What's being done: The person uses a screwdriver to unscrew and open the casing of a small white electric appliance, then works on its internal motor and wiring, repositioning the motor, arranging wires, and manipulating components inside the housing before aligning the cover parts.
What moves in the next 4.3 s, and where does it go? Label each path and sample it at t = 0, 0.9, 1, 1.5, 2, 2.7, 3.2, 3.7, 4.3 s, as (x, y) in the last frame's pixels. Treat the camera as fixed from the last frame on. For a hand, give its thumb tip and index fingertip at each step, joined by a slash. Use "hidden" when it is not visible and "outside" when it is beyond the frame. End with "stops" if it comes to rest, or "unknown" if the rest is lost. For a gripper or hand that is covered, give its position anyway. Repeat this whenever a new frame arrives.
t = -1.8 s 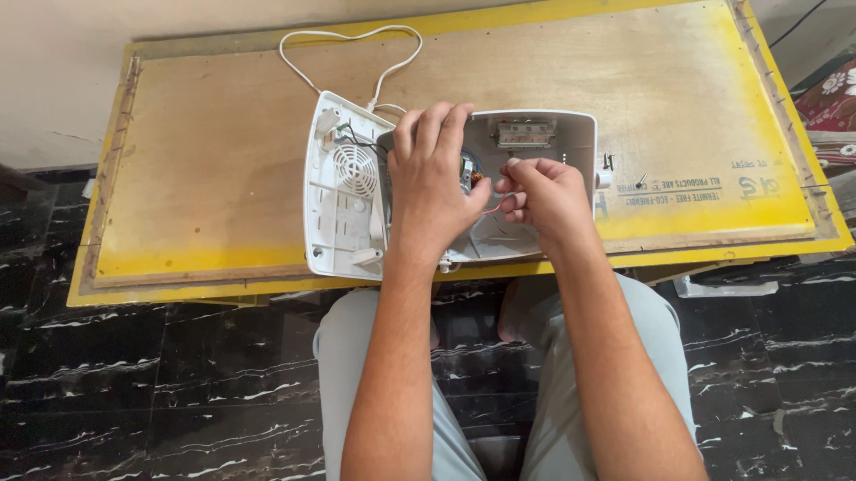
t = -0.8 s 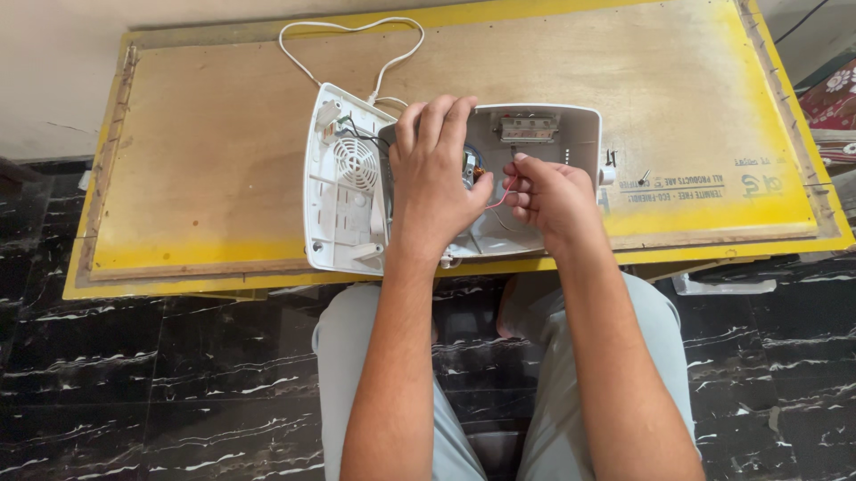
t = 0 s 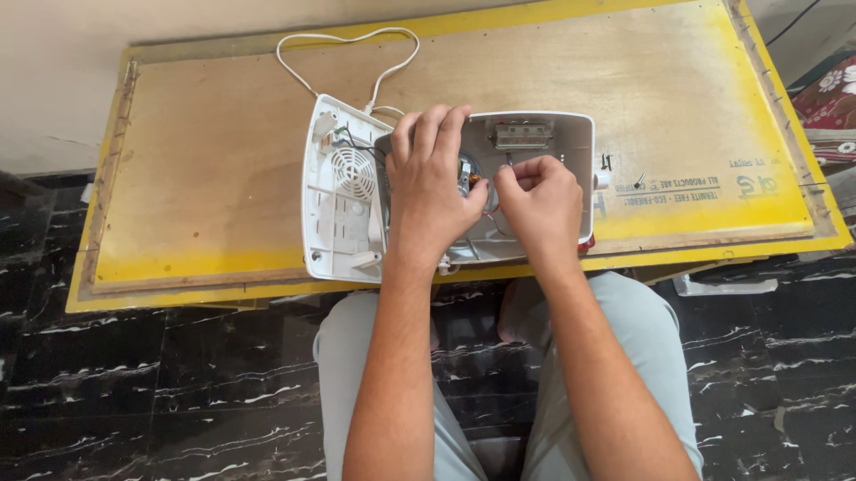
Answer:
pink wire: (494, 208) (494, 210) (494, 211) (506, 185) stops
dark red wire: hidden hidden hidden hidden (498, 209) (528, 218) (529, 202) (533, 164) (528, 181)
thin white wire: hidden hidden hidden hidden hidden (528, 216) (531, 193) (527, 166) (529, 176)
left hand: (482, 185)/(466, 110) (478, 184)/(463, 110) (478, 187)/(463, 112) (491, 174)/(465, 110) outside (444, 165)/(463, 214) (488, 159)/(484, 150) (535, 174)/(529, 142) (529, 188)/(531, 162)
right hand: (505, 169)/(515, 176) (502, 161)/(508, 169) (501, 160)/(507, 167) (514, 189)/(514, 197) (512, 233)/(518, 222) (548, 228)/(548, 210) (560, 176)/(558, 159) (541, 171)/(541, 140) (547, 148)/(542, 143)

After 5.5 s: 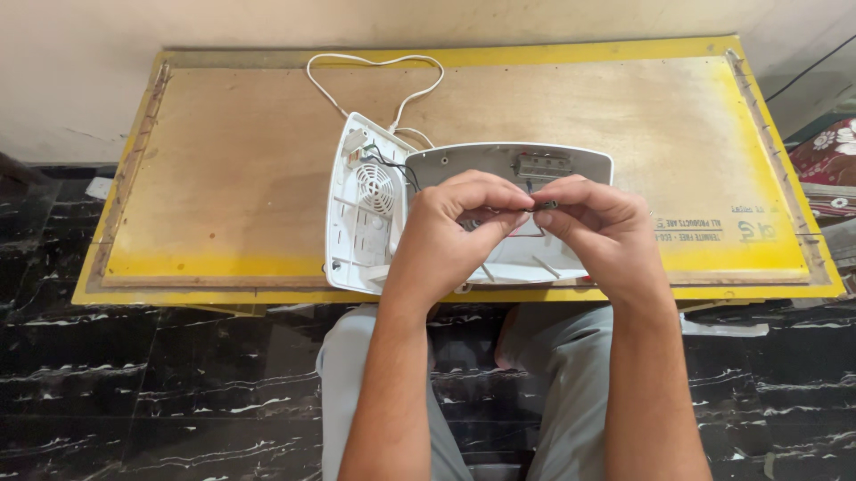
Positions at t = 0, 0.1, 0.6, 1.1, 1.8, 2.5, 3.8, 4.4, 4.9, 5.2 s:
dark red wire: (527, 234) (528, 234) (537, 238) (549, 235) (581, 216) (537, 233) stops
thin white wire: (522, 211) (524, 213) (524, 226) (513, 219) (516, 207) (528, 188) (557, 201) (556, 200) (548, 186) (546, 182)
thin black wire: hidden hidden (532, 229) (525, 216) (530, 206) (538, 180) (540, 196) (540, 194) (534, 179) (530, 175)
left hand: (519, 214)/(528, 202) (514, 217)/(523, 205) (515, 229)/(525, 215) (506, 221)/(513, 196) (515, 209)/(516, 191) (524, 187)/(531, 171) (493, 254)/(483, 130) (470, 254)/(493, 148) (477, 268)/(493, 153) (491, 253)/(490, 151)
right hand: (540, 219)/(538, 200) (544, 220)/(542, 204) (542, 228)/(543, 218) (547, 226)/(543, 201) (598, 191)/(603, 174) (529, 199)/(531, 190) (542, 208)/(542, 203) (542, 206)/(543, 201) (533, 186)/(536, 182) (532, 181)/(531, 179)

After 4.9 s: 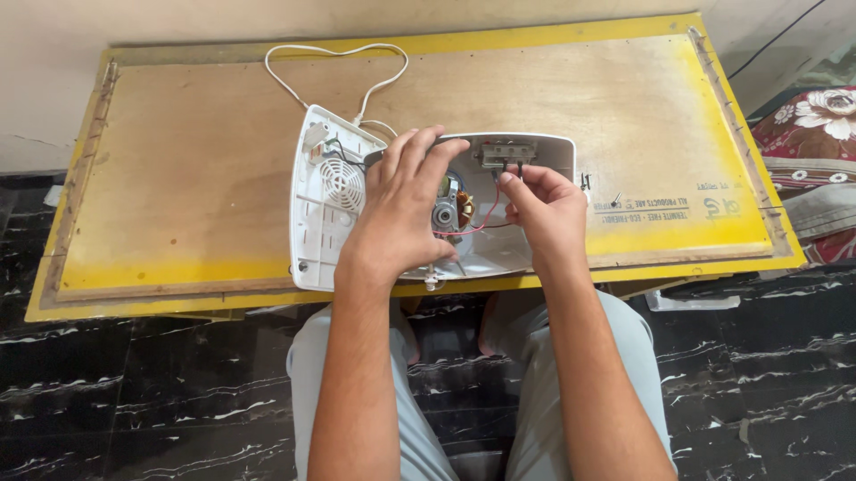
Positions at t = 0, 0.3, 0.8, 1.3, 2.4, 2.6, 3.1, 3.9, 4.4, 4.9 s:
white appliance housing with motor: (473, 204) (473, 205) (472, 205) (470, 206) (474, 213) (474, 213) (471, 221) stops
left hand: (454, 261)/(461, 146) (467, 245)/(459, 143) (462, 242)/(460, 150) (452, 248)/(458, 143) (471, 177)/(448, 130) (477, 157)/(467, 123) (494, 188)/(492, 142) (497, 176)/(493, 142) (499, 173)/(494, 142) (501, 168)/(495, 142)
right hand: (505, 176)/(508, 171) (504, 170)/(504, 169) (504, 167)/(502, 176) (501, 167)/(505, 166) (502, 185)/(497, 189) (505, 185)/(503, 192) (508, 185)/(506, 196) (509, 180)/(507, 193) (513, 175)/(510, 186) (510, 169)/(507, 181)

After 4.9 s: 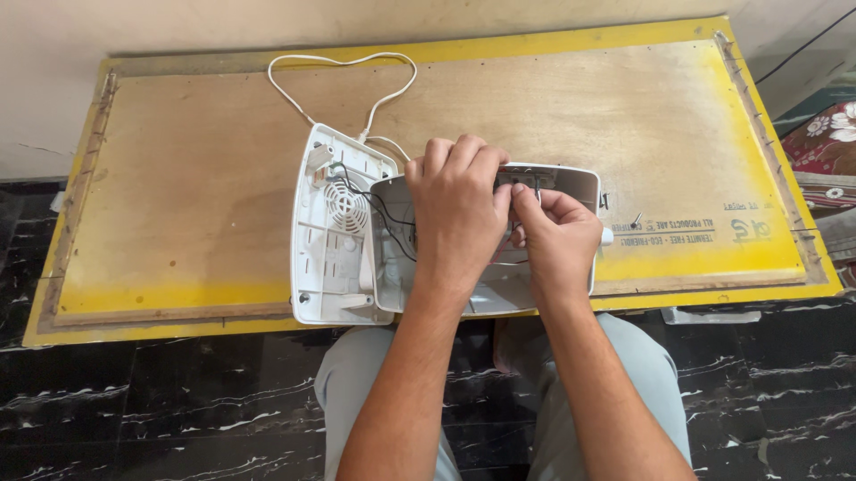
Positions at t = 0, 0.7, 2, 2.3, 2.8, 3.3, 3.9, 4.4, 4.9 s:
thin white wire: (538, 195) (538, 196) (538, 229) (537, 237) (533, 230) (531, 228) (529, 241) (529, 242) (530, 232)
right hand: (521, 187)/(518, 198) (523, 194)/(517, 201) (546, 189)/(527, 195) (539, 197)/(533, 191) (545, 192)/(538, 188) (543, 190)/(530, 196) (528, 202)/(533, 186) (531, 204)/(532, 188) (538, 189)/(525, 201)

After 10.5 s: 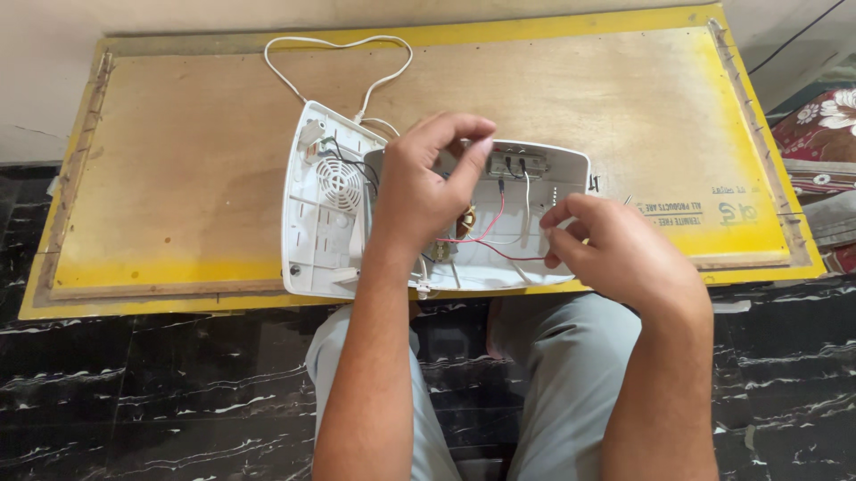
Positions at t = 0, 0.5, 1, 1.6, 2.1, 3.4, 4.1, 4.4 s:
dark red wire: (515, 258) (503, 246) (516, 240) (511, 234) (510, 232) (523, 230) stops
left hand: (492, 143)/(491, 127) (510, 162)/(518, 148) (511, 178)/(506, 134) (494, 170)/(483, 130) (507, 194)/(496, 152) (520, 159)/(513, 144) (521, 157)/(502, 137) (523, 156)/(498, 143)
right hand: (548, 235)/(551, 230) (511, 225)/(508, 209) (524, 204)/(524, 199) (504, 192)/(511, 189) (506, 194)/(516, 187) (527, 191)/(530, 180) (528, 179)/(526, 170) (529, 182)/(520, 179)

